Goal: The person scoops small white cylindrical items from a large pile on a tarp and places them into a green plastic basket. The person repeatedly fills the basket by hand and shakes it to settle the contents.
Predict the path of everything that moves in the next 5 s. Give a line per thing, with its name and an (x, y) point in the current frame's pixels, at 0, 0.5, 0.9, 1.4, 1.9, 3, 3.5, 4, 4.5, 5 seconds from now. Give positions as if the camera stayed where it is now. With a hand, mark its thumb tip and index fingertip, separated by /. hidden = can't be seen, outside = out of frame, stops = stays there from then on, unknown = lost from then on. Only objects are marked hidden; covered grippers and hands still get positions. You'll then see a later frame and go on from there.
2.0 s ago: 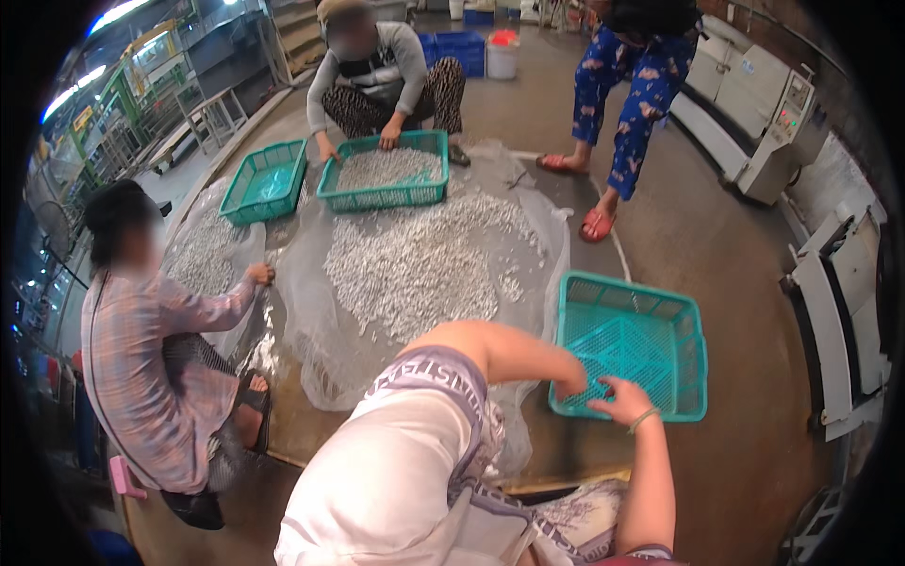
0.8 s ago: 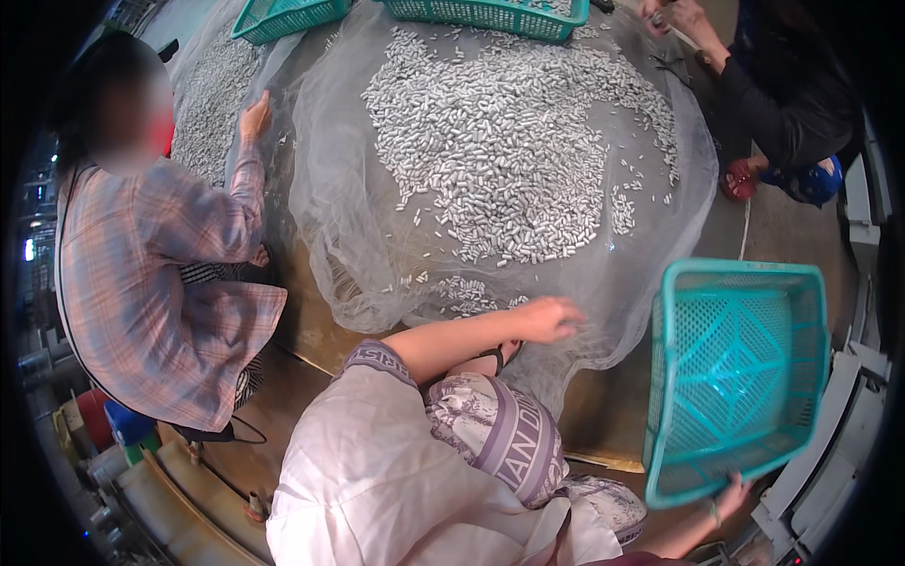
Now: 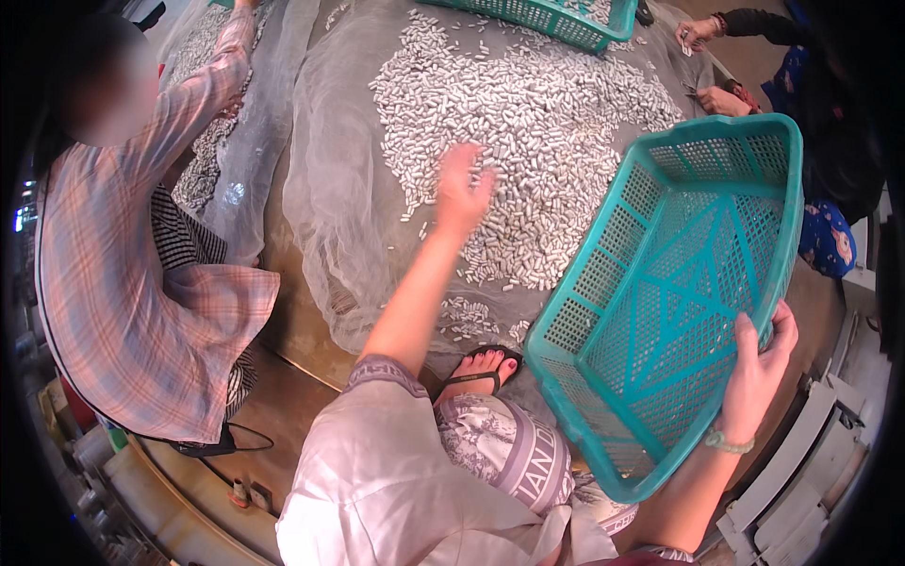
green plastic basket: (672, 304) (681, 273) (685, 283) (685, 291) (700, 278) (698, 284) (698, 300) (694, 286) (703, 292) (688, 313)
batch of small white cylinders: (523, 191) (513, 188) (585, 247) (584, 253) (603, 243) (602, 256) (604, 264) (603, 262) (624, 262) (633, 283)
left hand: (489, 170)/(477, 148) (469, 122)/(473, 123) (638, 241)/(646, 229) (544, 104)/(540, 108) (536, 157)/(526, 133) (480, 91)/(467, 77) (673, 265)/(677, 240) (569, 251)/(558, 214) (664, 361)/(693, 321) (575, 291)/(588, 260)
right hand: (747, 322)/(766, 305) (756, 296)/(770, 274) (763, 299)/(775, 279) (750, 338)/(767, 317) (778, 313)/(793, 292) (766, 325)/(783, 308) (764, 312)/(784, 301) (728, 317)/(771, 295) (749, 331)/(787, 304) (753, 393)/(772, 374)

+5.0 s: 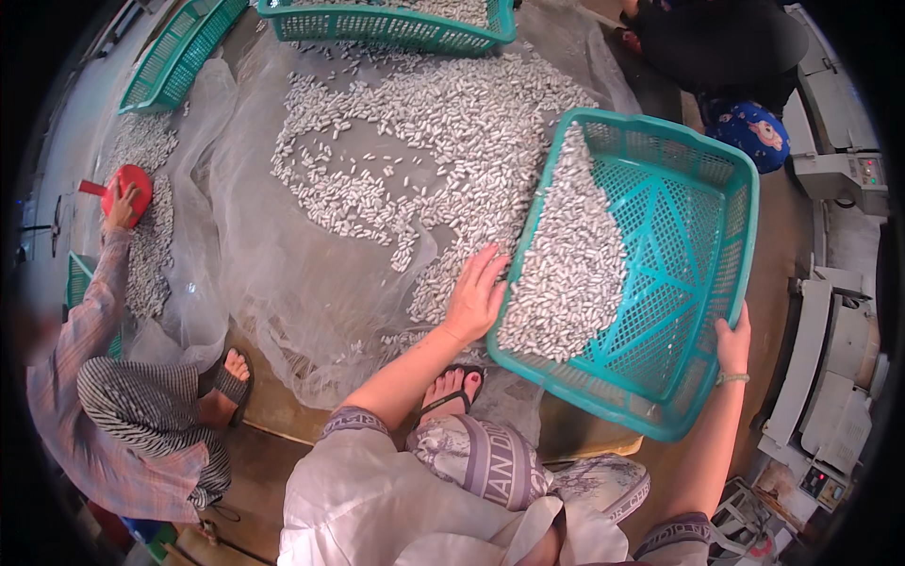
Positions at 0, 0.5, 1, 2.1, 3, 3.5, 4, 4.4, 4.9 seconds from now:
green plastic basket: (626, 272) (611, 287) stops
batch of small white cylinders: (568, 262) (583, 276) (585, 282) stops
left hand: (506, 292)/(508, 261) (463, 218)/(481, 200) (529, 202)/(543, 182) (457, 173)/(461, 150) (486, 289)/(491, 266) (441, 231)/(443, 209) (431, 194)/(435, 173) (415, 158)/(417, 143) (455, 194)/(458, 183)
right hand: (718, 320)/(732, 295) (661, 357)/(679, 347) stops

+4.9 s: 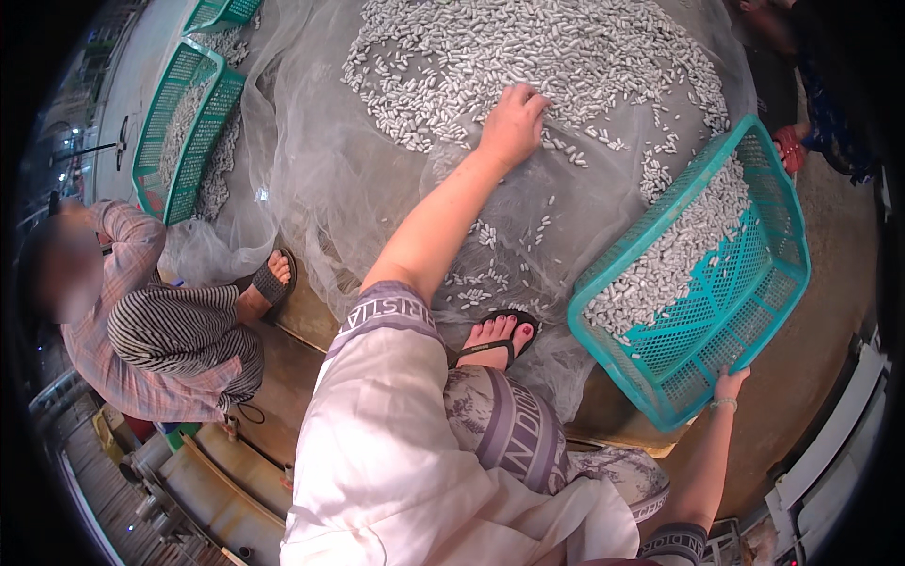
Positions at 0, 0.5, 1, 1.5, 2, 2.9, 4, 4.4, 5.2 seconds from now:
green plastic basket: (696, 276) (693, 270) (692, 269) (692, 267) (691, 266) (690, 266) (599, 237) (565, 223) (574, 257)
batch of small white cylinders: (673, 255) (666, 243) (666, 240) (666, 238) (664, 237) (663, 235) (594, 177) (569, 168) (586, 163)
left hand: (545, 121)/(550, 109) (565, 157)/(574, 146) (536, 139)/(547, 132) (554, 151)/(564, 141) (559, 141)/(568, 136) (651, 258)/(657, 218) (455, 82)/(449, 59) (445, 110)/(437, 71) (508, 132)/(484, 102)
right hand: (726, 366)/(745, 360) (724, 361)/(742, 355) (723, 361)/(742, 355) (724, 360)/(742, 354) (723, 358)/(742, 353) (722, 357)/(741, 350) (569, 360)/(555, 346) (692, 343)/(700, 337) (728, 333)/(744, 306)

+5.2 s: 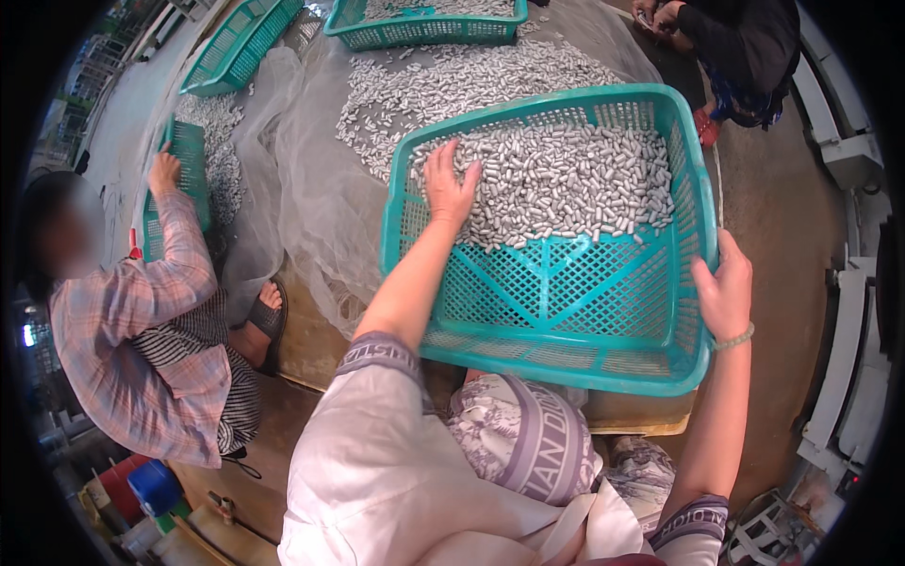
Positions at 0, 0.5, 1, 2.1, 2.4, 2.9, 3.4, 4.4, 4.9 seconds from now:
green plastic basket: (552, 241) (547, 248) (552, 244) (548, 254) (548, 251) (547, 255) (542, 259) stops
batch of small white cylinders: (544, 181) (539, 205) (526, 205) (505, 217) (509, 216) (494, 219) (492, 224) (515, 237) (512, 235)
left hand: (477, 166)/(455, 143) (573, 226)/(579, 182) (581, 320)/(606, 290) (522, 262)/(535, 222) (588, 322)/(616, 301) (502, 265)/(500, 224) (509, 202)/(486, 166) (608, 243)/(621, 203) (575, 340)/(606, 309)
right hand: (698, 258)/(702, 231) (700, 262)/(704, 236) (700, 261)/(702, 237) (694, 274)/(695, 252) (693, 270)/(695, 248) (692, 274)/(695, 250) (693, 272)/(695, 247) (687, 285)/(691, 261) (690, 288)/(694, 265)

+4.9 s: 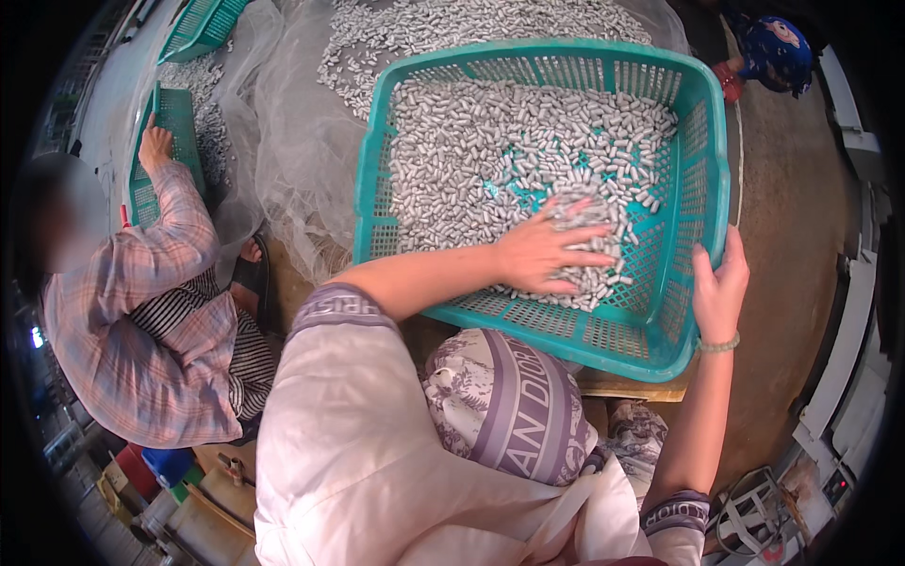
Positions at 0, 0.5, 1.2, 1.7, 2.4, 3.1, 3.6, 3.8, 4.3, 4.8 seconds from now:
batch of small white cylinders: (509, 177) (499, 177) (487, 177) (491, 180) (485, 182) (500, 177) (504, 179) (501, 176) (494, 174) (496, 185)
left hand: (577, 290)/(611, 259) (515, 261)/(541, 229) (518, 285)/(546, 254) (519, 187)/(533, 151) (564, 240)/(588, 203) (493, 232)/(484, 183) (567, 167)/(578, 125) (496, 214)/(509, 173) (575, 157)/(586, 119) (491, 120)/(470, 102)

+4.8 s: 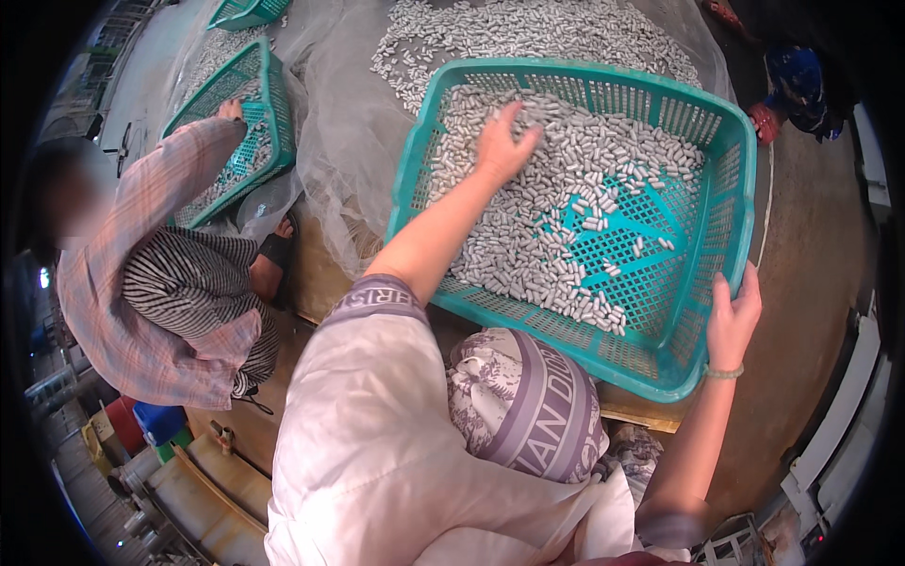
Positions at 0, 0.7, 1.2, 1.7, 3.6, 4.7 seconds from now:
batch of small white cylinders: (537, 195) (548, 198) (561, 206) (556, 197) (531, 190) (538, 191)
left hand: (541, 132)/(521, 110) (546, 204)/(535, 163) (577, 185)/(589, 155) (639, 289)/(669, 267) (552, 304)/(585, 278) (609, 293)/(630, 282)

